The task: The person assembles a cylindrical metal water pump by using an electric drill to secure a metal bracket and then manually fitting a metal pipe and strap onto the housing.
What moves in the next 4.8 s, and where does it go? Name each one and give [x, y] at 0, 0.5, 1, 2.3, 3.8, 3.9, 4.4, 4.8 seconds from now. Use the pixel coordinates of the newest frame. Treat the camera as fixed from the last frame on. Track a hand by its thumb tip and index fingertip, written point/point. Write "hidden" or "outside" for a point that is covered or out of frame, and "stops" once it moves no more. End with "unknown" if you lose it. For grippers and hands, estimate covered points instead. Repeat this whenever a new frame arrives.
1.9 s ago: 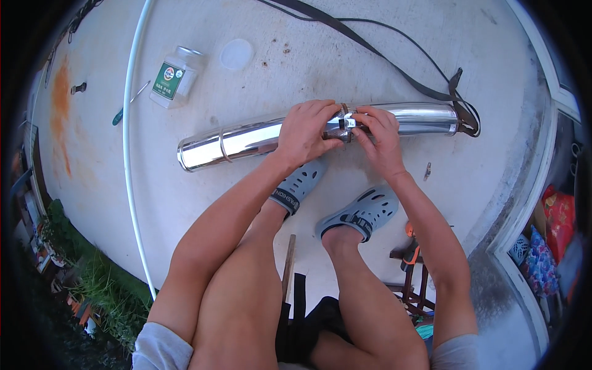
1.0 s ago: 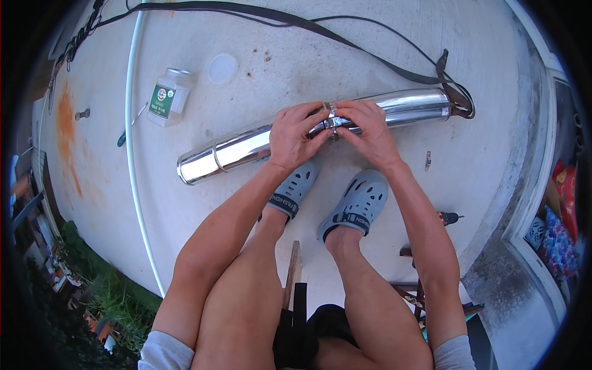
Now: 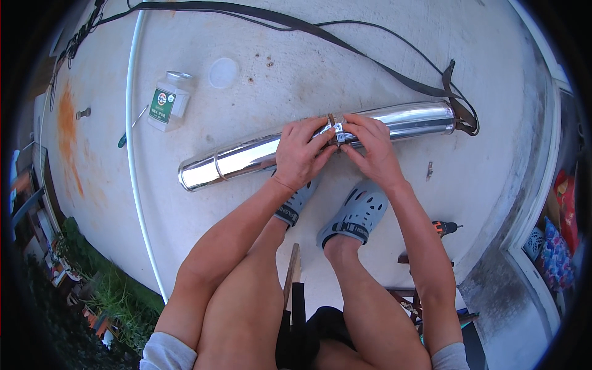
shiny steel cylindrical water pump: [318, 138] [322, 136] [326, 136] [332, 133] [322, 141] stops
right hand: [346, 148]/[346, 127] [346, 152]/[345, 133] [358, 151]/[355, 130] [455, 122]/[445, 130] [458, 106]/[452, 103] stops

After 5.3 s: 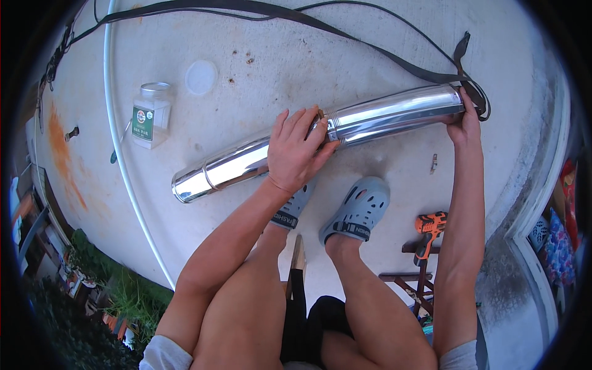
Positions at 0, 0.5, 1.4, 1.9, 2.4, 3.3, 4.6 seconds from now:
shiny steel cylindrical water pump: [318, 135] [320, 134] [322, 148] [317, 140] [321, 140] [320, 137] [311, 139]
left hand: [332, 143]/[325, 120] [333, 147]/[316, 104] [337, 168]/[324, 116] [335, 152]/[331, 104] [341, 157]/[332, 112] [332, 151]/[331, 108] [324, 140]/[323, 126]
right hand: [461, 89]/[455, 87] [462, 91]/[456, 89] [478, 109]/[471, 99] [466, 102]/[460, 94] [463, 95]/[457, 92] [345, 134]/[345, 125] [346, 147]/[340, 123]

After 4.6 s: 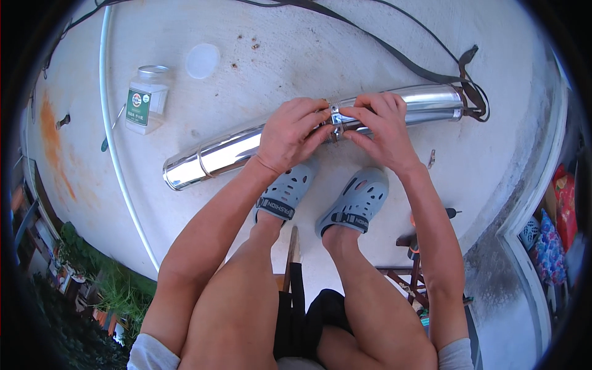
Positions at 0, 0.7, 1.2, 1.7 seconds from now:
right hand: [351, 137]/[346, 112] [347, 130]/[343, 108] [348, 127]/[342, 105] [346, 125]/[340, 104]

